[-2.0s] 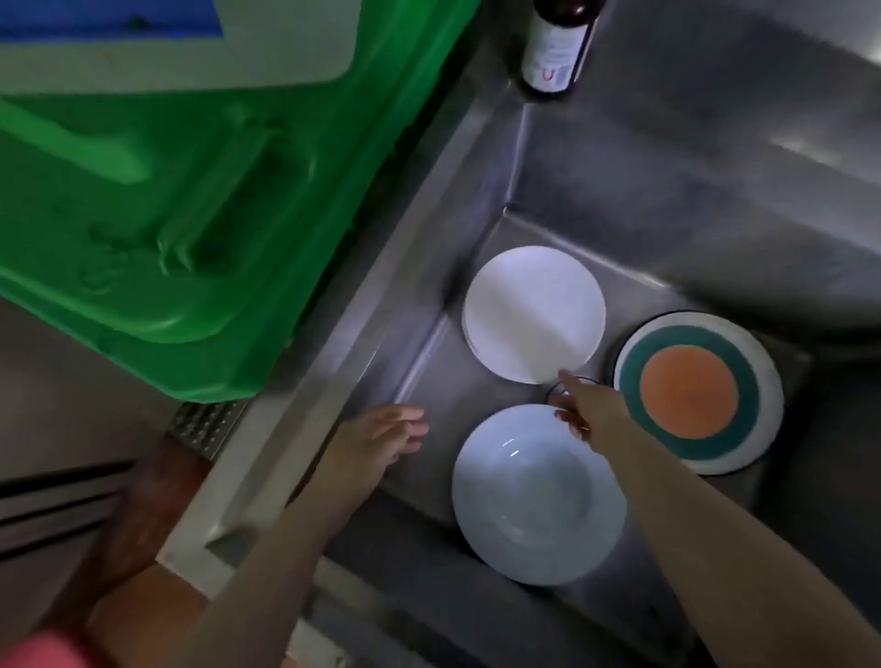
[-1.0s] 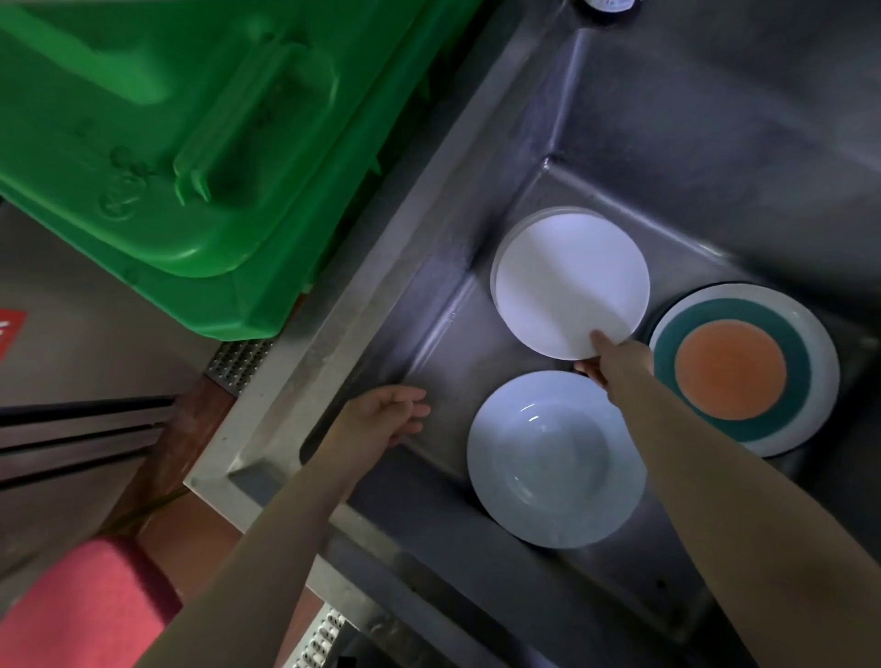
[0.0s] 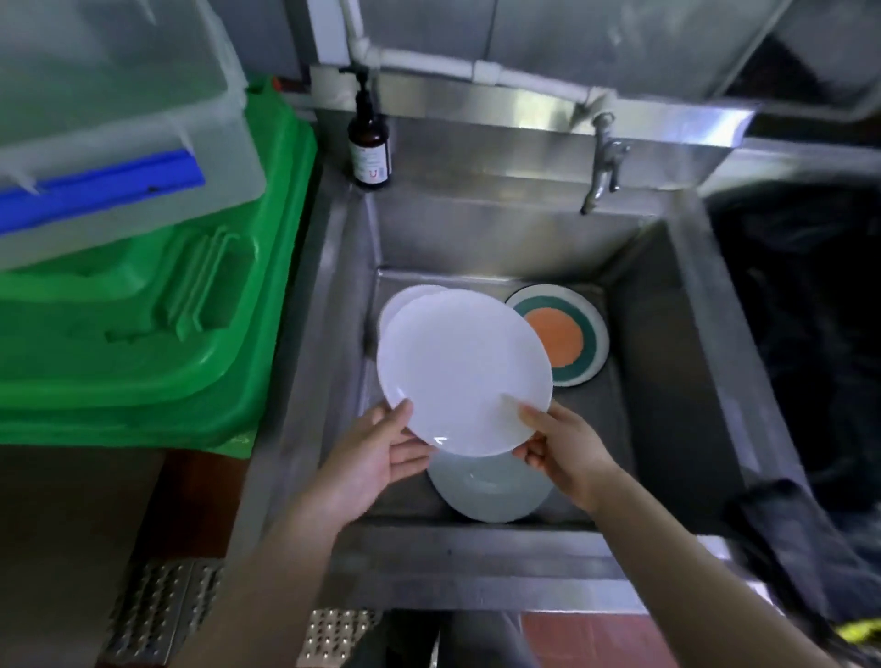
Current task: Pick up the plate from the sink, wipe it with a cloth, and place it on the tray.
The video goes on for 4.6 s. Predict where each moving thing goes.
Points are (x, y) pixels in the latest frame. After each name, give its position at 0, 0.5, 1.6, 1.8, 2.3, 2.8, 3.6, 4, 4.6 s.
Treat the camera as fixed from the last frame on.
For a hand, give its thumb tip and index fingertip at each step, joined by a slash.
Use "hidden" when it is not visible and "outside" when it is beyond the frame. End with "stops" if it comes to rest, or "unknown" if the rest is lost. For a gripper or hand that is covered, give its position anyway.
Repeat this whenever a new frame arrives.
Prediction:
small white plate: (464, 372) (601, 407) (722, 430) (728, 439) (746, 417) (761, 365) (738, 302) (748, 309) (750, 318)
dark gray cloth: (805, 551) (805, 551) (789, 535) (792, 537) (848, 505) outside (858, 318) outside (812, 333)
left hand: (411, 401)/(421, 399) (559, 442)/(572, 404) (686, 478)/(692, 440) (693, 494)/(692, 447) (701, 492)/(690, 437) (745, 508)/(709, 428) (703, 452)/(750, 387) (730, 446)/(712, 364) (748, 435)/(701, 356)
right hand: (516, 409)/(508, 411) (665, 472)/(642, 479) (760, 549)/(771, 495) (794, 554)/(773, 503) (876, 505)/outside outside (871, 390)/(858, 301) outside (822, 389)/(822, 297)

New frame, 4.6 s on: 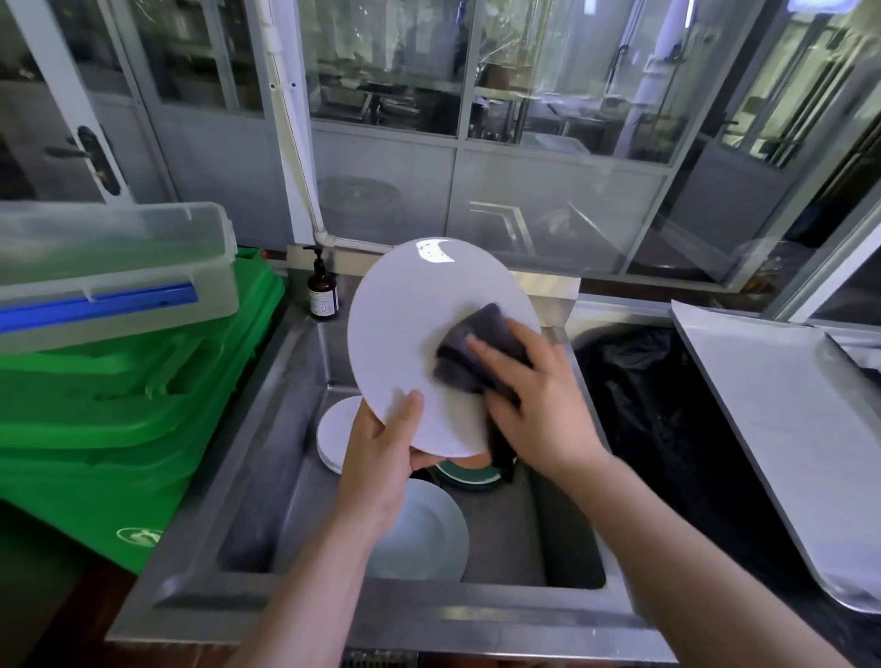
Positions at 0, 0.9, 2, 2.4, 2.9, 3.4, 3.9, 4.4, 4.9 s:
small white plate: (442, 347) (442, 324) (433, 312) (420, 302) (413, 276) (473, 216) (405, 170) (462, 220) (493, 261)
dark gray cloth: (480, 358) (476, 261) (387, 341) (405, 354) (447, 336) (418, 218) (486, 236) (533, 253) (539, 305)
left hand: (428, 393)/(422, 366) (423, 388)/(440, 351) (424, 405)/(430, 381) (391, 344)/(414, 333) (399, 330)/(403, 300) (434, 279)/(449, 239) (381, 244)/(380, 195) (420, 278)/(419, 245) (403, 303)/(443, 261)
right hand: (495, 388)/(471, 338) (472, 274)/(478, 219) (416, 359)/(372, 326) (436, 373)/(383, 351) (476, 361)/(434, 318) (426, 251)/(409, 188) (498, 264)/(479, 208) (539, 228)/(544, 185) (564, 214)/(526, 224)

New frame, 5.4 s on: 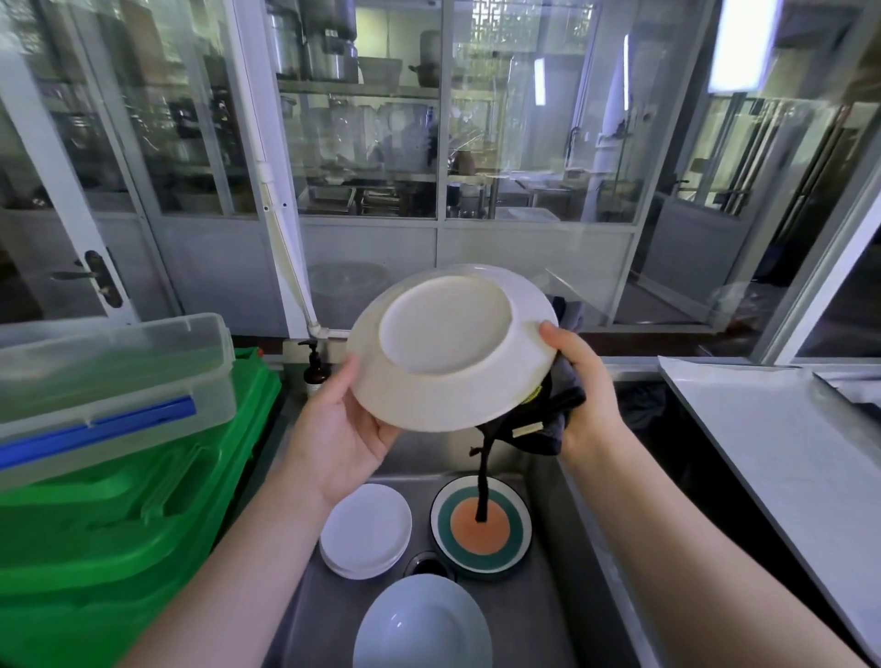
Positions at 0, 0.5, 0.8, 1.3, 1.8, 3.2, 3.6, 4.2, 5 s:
small white plate: (452, 347) (418, 306) (418, 303) (430, 309) (444, 332) (433, 353) (378, 326) (396, 327) (405, 338)
dark gray cloth: (540, 406) (527, 317) (449, 354) (479, 320) (454, 334) (501, 291) (480, 362) (485, 412) (510, 387)
left hand: (352, 355)/(389, 349) (367, 333)/(370, 298) (382, 328)/(381, 298) (413, 356)/(418, 338) (417, 368)/(428, 345) (400, 388)/(414, 370) (339, 359)/(339, 330) (336, 362)/(335, 329) (312, 333)/(333, 327)
right hand: (531, 330)/(505, 333) (527, 341)/(522, 295) (473, 396)/(437, 362) (480, 353)/(474, 304) (477, 374)/(444, 316) (492, 267)/(478, 252) (472, 358)/(468, 318) (492, 337)/(470, 346) (492, 302)/(476, 303)

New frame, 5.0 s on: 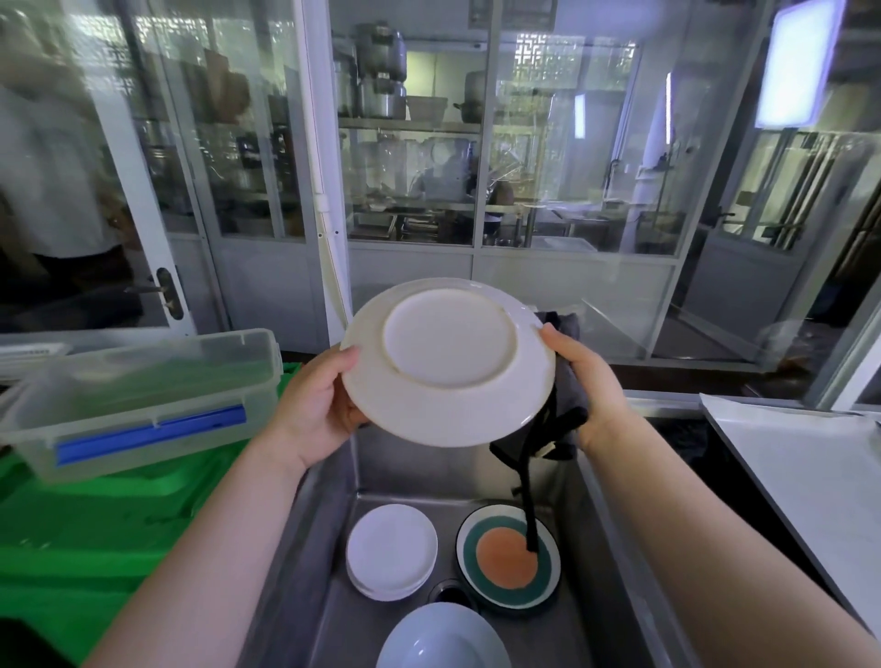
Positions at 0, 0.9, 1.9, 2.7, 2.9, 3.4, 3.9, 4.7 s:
small white plate: (447, 361) (414, 312) (482, 391) (488, 429) (478, 424) (526, 444) (567, 451) (536, 435)
dark gray cloth: (546, 413) (441, 364) (514, 456) (566, 509) (573, 484) (563, 466) (497, 444) (513, 458)
left hand: (364, 352)/(382, 347) (399, 338)/(412, 320) (473, 449)/(505, 395) (447, 470)/(454, 446) (447, 480)/(470, 452) (499, 502)/(516, 474) (527, 523)/(553, 496) (519, 507)/(530, 456)
right hand: (532, 330)/(516, 331) (433, 355)/(427, 314) (498, 395)/(507, 398) (570, 439)/(575, 445) (601, 432)/(594, 445) (575, 460)/(567, 426) (522, 478)/(498, 429) (552, 484)/(510, 450)

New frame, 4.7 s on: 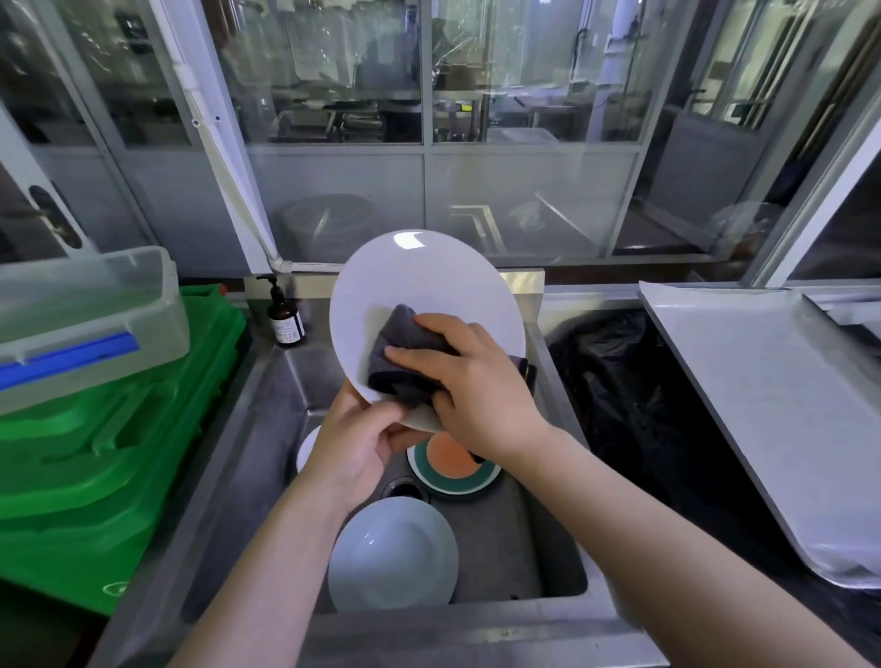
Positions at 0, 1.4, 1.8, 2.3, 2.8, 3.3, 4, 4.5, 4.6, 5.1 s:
small white plate: (427, 331) (434, 450) (452, 445) (530, 443) (682, 412) (767, 356) (750, 336) stops
dark gray cloth: (410, 358) (592, 567) (615, 602) stops
left hand: (411, 406)/(419, 353) (401, 478)/(411, 462) (411, 463)/(415, 448) (485, 437)/(491, 433) (631, 386)/(642, 394) (693, 334)/(700, 337) (690, 326)/(689, 323) (710, 357)/(704, 327) (704, 366)/(703, 331) (661, 401)/(661, 368)
right hand: (441, 380)/(395, 349) (599, 602)/(573, 554) (573, 538)/(568, 517) (600, 486)/(592, 458) (754, 458)/(750, 437) (813, 392)/(817, 377) (778, 364)/(785, 356) (778, 363)/(776, 363) (777, 367)/(778, 365) (730, 372)/(719, 366)

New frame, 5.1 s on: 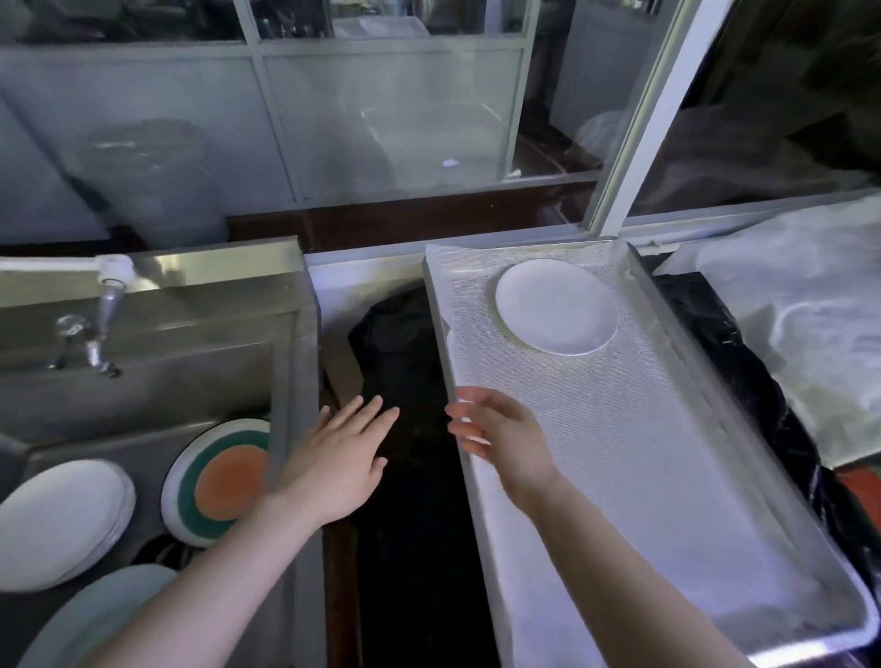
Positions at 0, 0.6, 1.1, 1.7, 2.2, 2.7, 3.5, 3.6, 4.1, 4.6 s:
small white plate: (59, 522) (59, 522) (59, 522) (59, 522) (89, 521) (13, 572) outside outside (102, 629) (82, 591)
left hand: (386, 448)/(396, 394) outside outside outside outside outside outside outside outside outside
right hand: (461, 407)/(455, 394) outside outside (55, 552)/(85, 570) (86, 560)/(96, 555) (15, 608)/(26, 589) outside outside outside outside

